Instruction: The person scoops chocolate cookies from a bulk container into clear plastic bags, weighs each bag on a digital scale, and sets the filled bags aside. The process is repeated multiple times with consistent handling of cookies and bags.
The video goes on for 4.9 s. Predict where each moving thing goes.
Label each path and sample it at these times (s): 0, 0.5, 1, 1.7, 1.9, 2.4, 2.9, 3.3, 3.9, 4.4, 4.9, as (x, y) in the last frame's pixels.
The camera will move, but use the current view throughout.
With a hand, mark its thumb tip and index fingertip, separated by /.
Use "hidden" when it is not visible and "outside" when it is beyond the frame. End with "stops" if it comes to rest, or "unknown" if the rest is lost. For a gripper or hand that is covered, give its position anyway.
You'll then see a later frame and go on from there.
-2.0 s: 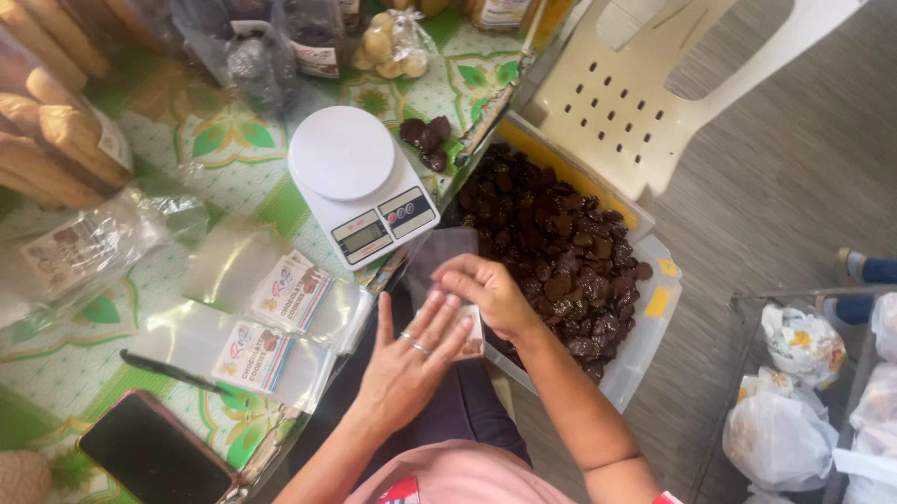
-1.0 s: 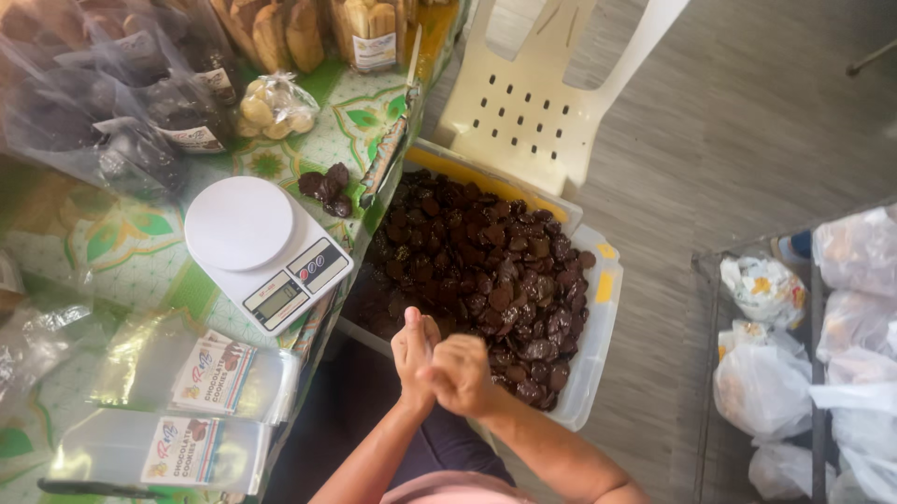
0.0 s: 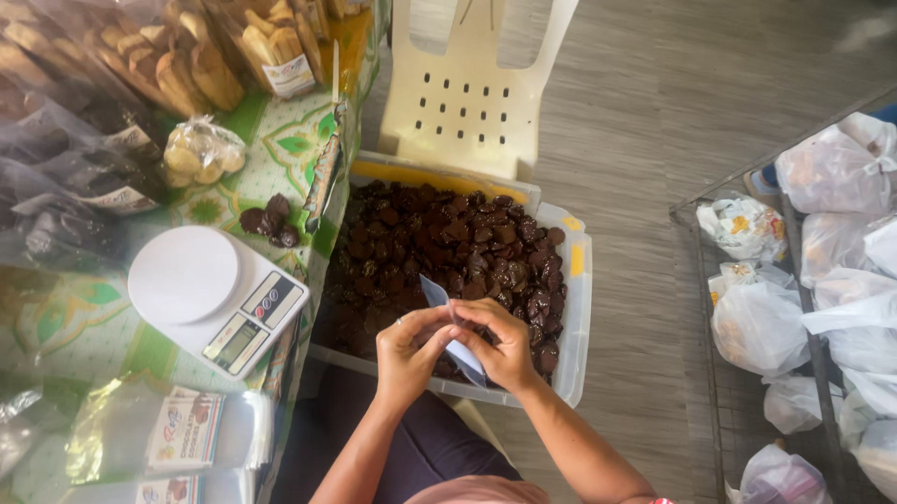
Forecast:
clear plastic bag with label: (455, 333) (457, 336) (466, 356) (444, 290) (419, 307) (450, 326) (479, 349) (480, 388) (477, 388) (421, 332) (387, 346)
left hand: (454, 329)/(448, 309) (455, 322)/(454, 309) (449, 346)/(455, 321) (449, 336)/(464, 296) (457, 341)/(471, 299) (489, 378)/(497, 335) (470, 368)/(459, 306) (456, 374)/(447, 317) (454, 367)/(452, 329) (350, 331)/(374, 308) (326, 328)/(372, 307)
right hand: (456, 334)/(454, 310) (468, 332)/(465, 312) (472, 340)/(470, 331) (467, 322)/(461, 295) (450, 323)/(438, 308) (436, 341)/(429, 309) (437, 370)/(431, 339) (433, 389)/(422, 405) (434, 381)/(435, 383) (474, 273)/(455, 274) (357, 245)/(373, 205)

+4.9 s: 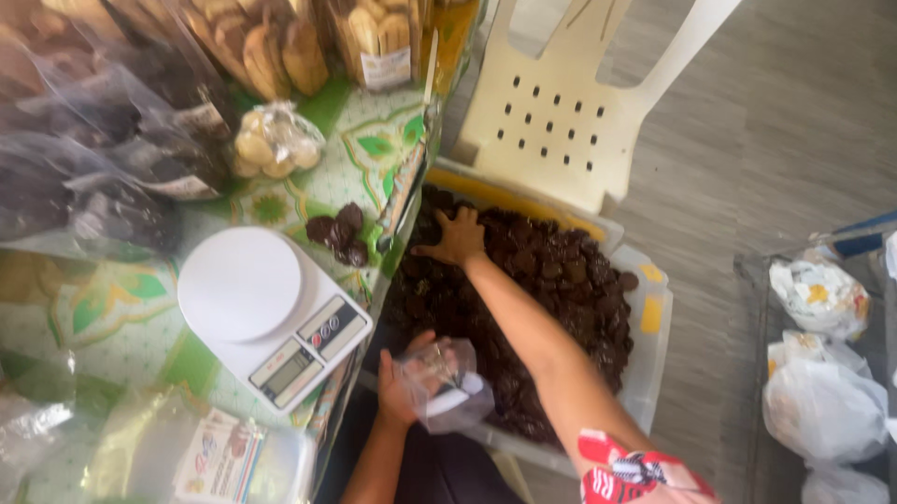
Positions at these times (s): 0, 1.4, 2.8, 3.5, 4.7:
clear plastic bag with label: (442, 381) (411, 367) (410, 356) (413, 361) (404, 390)
right hand: (417, 254)/(439, 211) (455, 262)/(449, 242) (526, 310)/(551, 284) (521, 297)/(520, 283) (452, 308)/(466, 279)

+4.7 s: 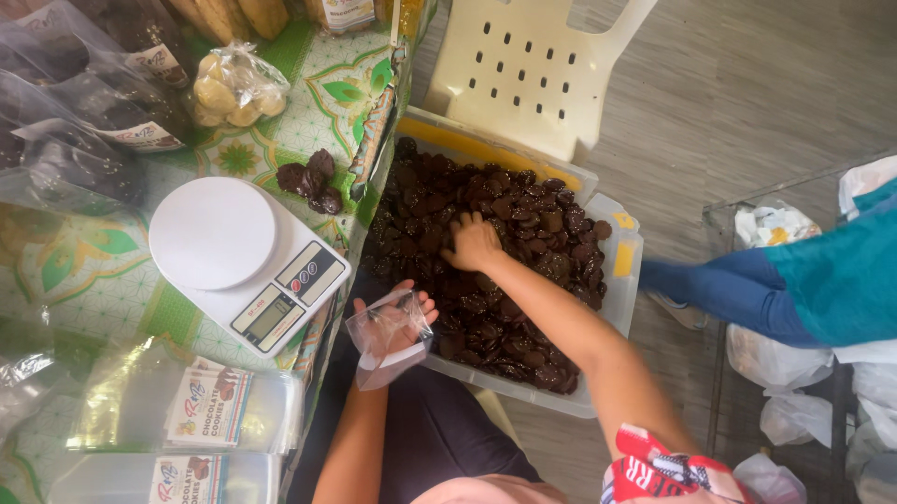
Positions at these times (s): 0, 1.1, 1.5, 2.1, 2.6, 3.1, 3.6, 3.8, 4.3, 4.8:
clear plastic bag with label: (390, 336) (435, 252) (452, 265) (456, 257) (435, 247) (431, 182) (450, 318) (407, 298) (423, 293) (446, 259)
handful of chocolate cookies: (467, 232) (501, 211) (472, 248) (461, 270) (428, 270) (429, 196) (447, 305) (410, 302) (421, 291) (433, 271)
left hand: (354, 300)/(411, 282) (378, 251)/(420, 246) (401, 239)/(445, 243) (401, 240)/(446, 233) (387, 246)/(426, 237) (385, 201)/(421, 186) (391, 263)/(452, 254) (377, 276)/(433, 262) (367, 268)/(424, 255) (384, 253)/(430, 243)
right hand: (435, 260)/(449, 232) (490, 222)/(480, 196) (482, 272)/(463, 234) (461, 246)/(467, 209) (484, 185)/(482, 188) (450, 285)/(443, 271) (423, 290)/(408, 284) (427, 269)/(408, 268) (442, 286)/(440, 266) (492, 253)/(495, 203)

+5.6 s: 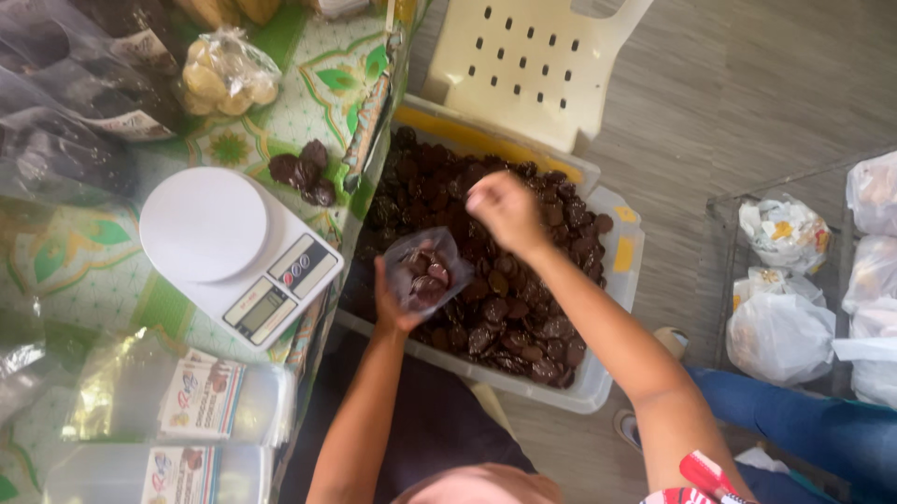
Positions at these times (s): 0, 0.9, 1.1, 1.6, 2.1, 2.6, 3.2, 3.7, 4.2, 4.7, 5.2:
clear plastic bag with label: (426, 273) (420, 293) (426, 268) (442, 271) (492, 305) (501, 331) (510, 340) (512, 344) (512, 342) (515, 341) (515, 349)
handful of chocolate cookies: hidden hidden (468, 219) (444, 275) hidden hidden hidden hidden hidden hidden hidden
left hand: (372, 260)/(427, 247) (358, 269)/(408, 255) (359, 262)/(404, 248) (382, 255)/(434, 241) (419, 282)/(461, 266) (435, 305)/(476, 292) (436, 316)/(483, 298) (441, 311)/(485, 300) (449, 302)/(491, 301) (439, 308)/(486, 294) (462, 323)/(496, 304)
right hand: (473, 215)/(474, 210) (422, 259)/(422, 252) (456, 225)/(451, 209) (476, 302)/(441, 246) (500, 306)/(474, 280) (492, 363)/(499, 336) (537, 317)/(536, 305) (521, 337)/(537, 331) (541, 368)/(534, 347) (522, 343)/(522, 352) (494, 358)/(508, 375)

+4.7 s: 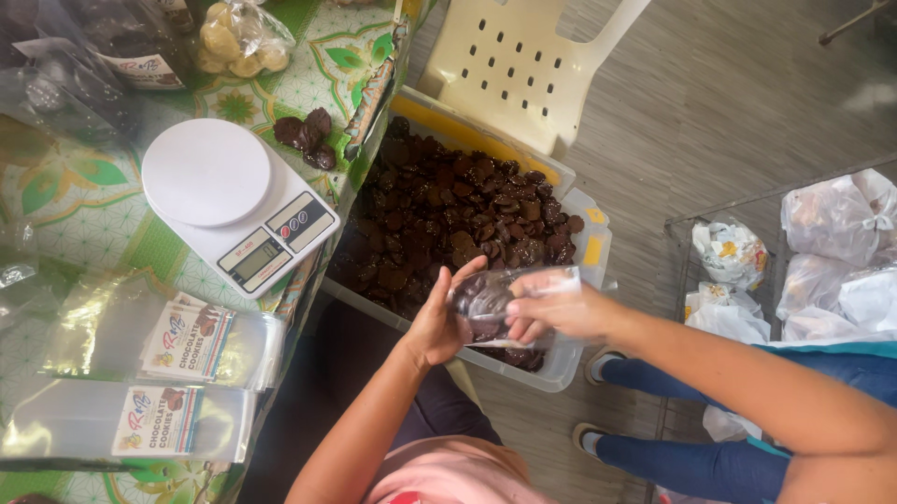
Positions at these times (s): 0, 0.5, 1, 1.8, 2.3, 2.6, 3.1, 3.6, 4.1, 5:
clear plastic bag with label: (507, 305) (506, 314) (500, 317) (504, 310) (505, 299) (500, 321) (469, 292) (473, 291) (452, 314) (423, 282)
left hand: (439, 271)/(480, 265) (459, 287)/(488, 277) (455, 282)/(489, 275) (460, 295)/(483, 258) (461, 278)/(490, 273) (471, 279)/(507, 300) (423, 259)/(489, 273) (407, 253)/(472, 259) (388, 256)/(453, 259) (372, 250)/(420, 244)
right hand: (515, 304)/(514, 313) (489, 316)/(500, 335) (524, 324)/(531, 316) (517, 343)/(531, 317) (519, 325)/(521, 311) (518, 352)/(513, 337) (522, 348)/(525, 336) (493, 308)/(472, 278) (501, 241)/(502, 232) (442, 254)/(442, 241)

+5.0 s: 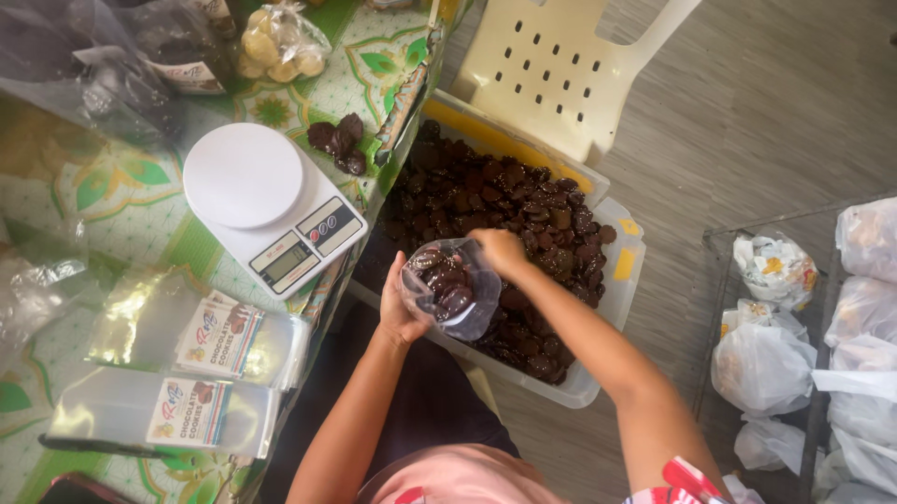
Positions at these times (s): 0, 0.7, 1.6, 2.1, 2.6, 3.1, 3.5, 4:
clear plastic bag with label: (448, 287) (484, 279) (491, 283) (494, 283) (498, 292) (508, 296) (503, 299) (508, 287)
left hand: (400, 252)/(447, 248) (427, 251)/(460, 235) (435, 256)/(466, 241) (431, 256)/(470, 245) (442, 259)/(482, 257) (457, 256)/(501, 272) (458, 258)/(498, 273) (447, 259)/(482, 252)
right hand: (469, 258)/(469, 244) (504, 286)/(488, 260) (515, 316)/(503, 295) (505, 288)/(486, 259) (513, 305)/(523, 292) (523, 327)/(492, 302) (527, 338)/(515, 299) (544, 287)/(539, 266)

